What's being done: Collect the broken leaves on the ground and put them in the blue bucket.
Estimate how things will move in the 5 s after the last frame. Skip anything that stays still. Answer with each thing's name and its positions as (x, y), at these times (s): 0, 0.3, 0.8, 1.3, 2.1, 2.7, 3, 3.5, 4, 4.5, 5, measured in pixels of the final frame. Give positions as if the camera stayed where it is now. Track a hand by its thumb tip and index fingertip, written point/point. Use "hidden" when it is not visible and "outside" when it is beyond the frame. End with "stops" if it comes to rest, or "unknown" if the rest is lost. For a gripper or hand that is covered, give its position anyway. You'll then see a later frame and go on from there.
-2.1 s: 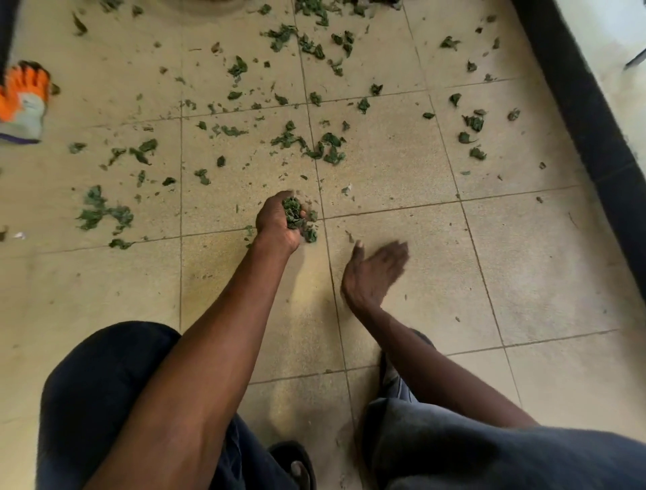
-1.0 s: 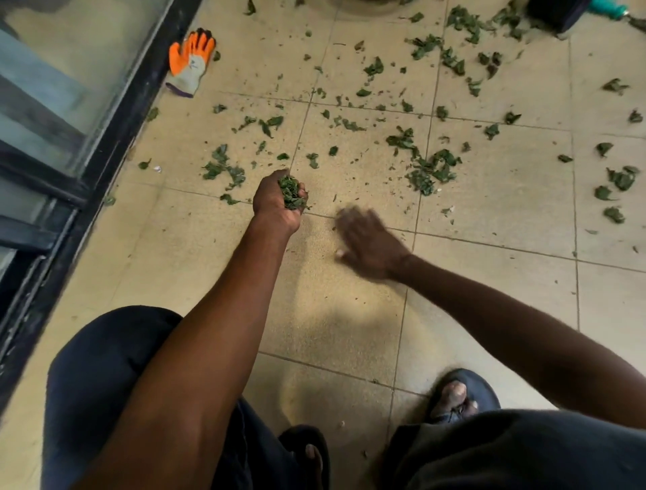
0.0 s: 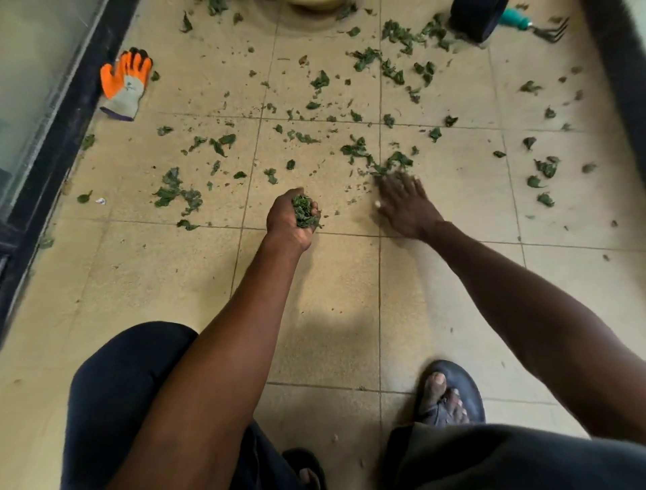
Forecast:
handful of broken green leaves: (304, 211) (336, 198) (327, 192) (312, 154) (310, 174) (328, 169) (340, 173) (352, 181) (331, 67) hidden hidden
small pile of broken green leaves: (392, 165) (389, 168) (389, 168) (360, 153) (340, 139) (371, 169) (382, 182) (404, 128) hidden hidden hidden
left hand: (308, 195)/(305, 198) (334, 176)/(330, 180) (336, 155)/(335, 158) (323, 111)/(321, 112) (315, 128)/(313, 130) (338, 132)/(336, 134) (350, 136)/(348, 139) (365, 114)/(363, 118) unknown
right hand: (377, 201)/(384, 175) (411, 167)/(424, 168) (379, 190)/(411, 200) (391, 122)/(415, 130) (331, 151)/(331, 140) (388, 188)/(363, 172) (396, 181)/(390, 179) (408, 126)/(409, 115) unknown

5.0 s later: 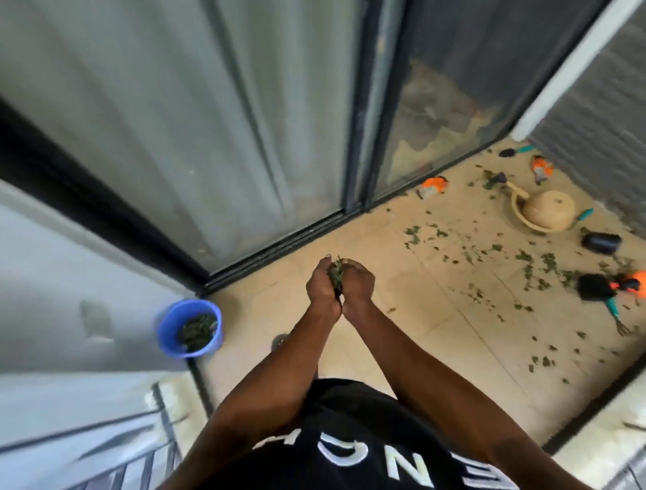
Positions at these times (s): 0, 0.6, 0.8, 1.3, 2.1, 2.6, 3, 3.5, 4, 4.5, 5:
handful of broken green leaves: (337, 274) (200, 335) (195, 335) (191, 333) (191, 333) hidden hidden hidden hidden hidden hidden
left hand: (337, 257)/(337, 266) (147, 309)/(158, 307) (137, 309)/(153, 311) (128, 308)/(140, 317) (380, 317)/(368, 321) (520, 357)/(510, 354) (592, 317)/(582, 314) outside (567, 349)/(564, 352) (556, 349)/(560, 354) (545, 332)/(550, 335)
right hand: (344, 273)/(335, 266) (160, 308)/(157, 310) (160, 304)/(163, 312) (164, 297)/(171, 306) (397, 328)/(398, 330) (548, 390)/(544, 389) (634, 355)/(630, 357) outside (564, 378)/(562, 384) (556, 381)/(557, 400) (529, 369)/(525, 387)

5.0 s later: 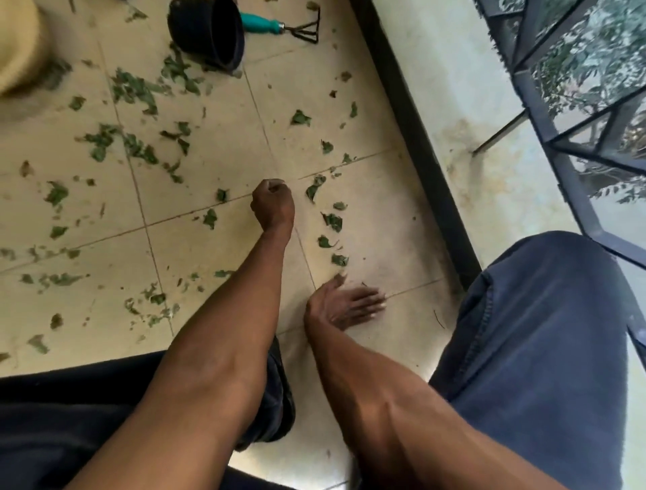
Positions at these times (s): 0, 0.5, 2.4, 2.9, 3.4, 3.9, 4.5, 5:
bunch of green leaf scraps: (331, 220) (304, 175) (318, 170) (333, 198) (309, 199) (297, 201) (302, 225) (292, 215)
left hand: (278, 193)/(287, 188) (247, 200)/(253, 194) (256, 193)/(259, 192) (295, 201)/(303, 202) (304, 182)/(314, 192) (290, 187)/(297, 188) (304, 208)/(310, 213) (288, 195)/(308, 200)
right hand: (345, 270)/(375, 287) (317, 150)/(347, 138) (300, 182)/(311, 157) (333, 197)/(333, 196) (314, 200)/(304, 202) (351, 168)/(353, 154) (344, 230)/(338, 220) (297, 213)/(285, 208)

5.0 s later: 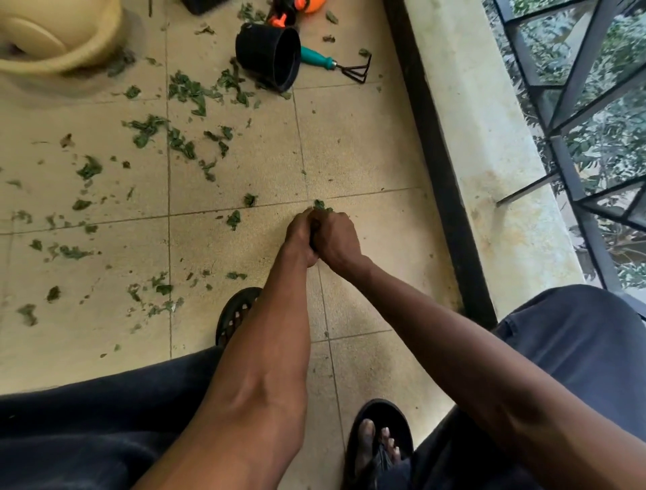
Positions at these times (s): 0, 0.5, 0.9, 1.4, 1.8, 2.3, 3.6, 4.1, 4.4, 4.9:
bunch of green leaf scraps: (314, 230) (277, 228) (277, 239) (292, 248) (299, 241) (297, 237) (190, 256) (165, 295) (146, 292) (133, 304)
left hand: (316, 210)/(333, 218) (270, 208)/(277, 217) (269, 222)/(278, 228) (289, 228)/(299, 237) (297, 216)/(315, 227) (293, 219)/(301, 229) (177, 235)/(191, 244) (153, 281)/(163, 287) (128, 277)/(140, 283) (114, 290)/(123, 295)
right hand: (324, 227)/(312, 221) (323, 181)/(331, 180) (305, 249)/(294, 227) (350, 219)/(342, 209) (309, 237)/(299, 231) (329, 246)/(352, 224) (238, 200)/(244, 181) (253, 267)/(282, 244) (199, 281)/(238, 251) (186, 237)/(210, 211)

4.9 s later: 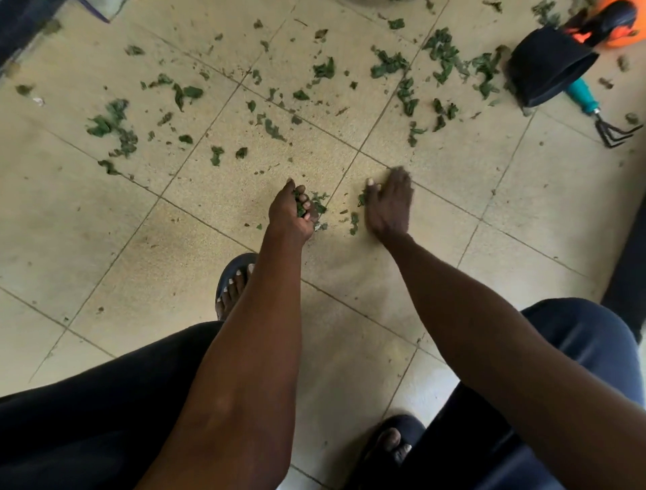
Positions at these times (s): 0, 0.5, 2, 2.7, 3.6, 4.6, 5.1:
bunch of green leaf scraps: (301, 205) (280, 190) (190, 211) (191, 213) (243, 197) (258, 193) (273, 193)
left hand: (294, 184)/(303, 193) (269, 170)/(279, 177) (176, 195)/(182, 196) (176, 198)/(183, 199) (234, 180)/(241, 183) (247, 175)/(255, 178) (264, 173)/(272, 178)
right hand: (374, 181)/(399, 171) (340, 216)/(379, 225) (220, 213)/(217, 183) (232, 242)/(223, 215) (318, 185)/(325, 152) (314, 198)/(353, 190) (310, 181)/(321, 151)

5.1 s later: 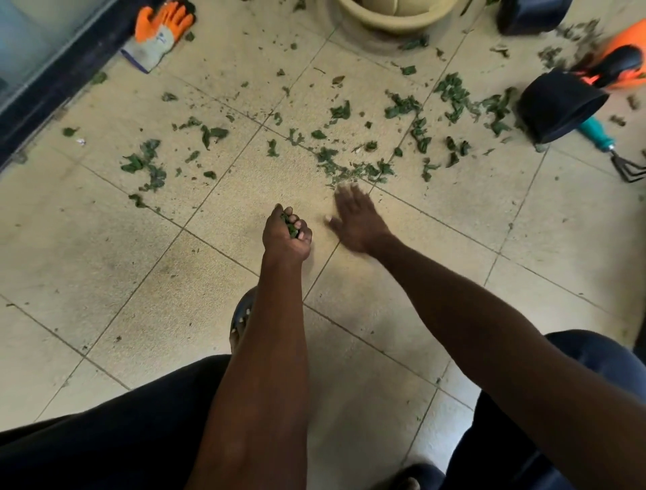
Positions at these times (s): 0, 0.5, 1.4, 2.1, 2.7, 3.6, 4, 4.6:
bunch of green leaf scraps: (292, 226) (366, 209) (437, 75) (449, 119) (436, 105) (407, 142) (410, 145) (419, 162)
clump of torn green leaves: (454, 95) (454, 95) (454, 95) (454, 95) (454, 95) (452, 126) (436, 128) (462, 133)
left hand: (284, 208)/(291, 213) (363, 181)/(372, 195) (449, 50)/(447, 56) (454, 104)/(455, 106) (442, 88)/(442, 90) (412, 126)/(413, 129) (414, 128)/(416, 132) (421, 139)/(427, 151)
right hand: (327, 215)/(338, 186) (435, 191)/(422, 186) (517, 52)/(508, 63) (462, 118)/(474, 108) (496, 69)/(522, 71) (468, 94)/(473, 90) (441, 159)/(427, 117) (467, 131)/(466, 124)

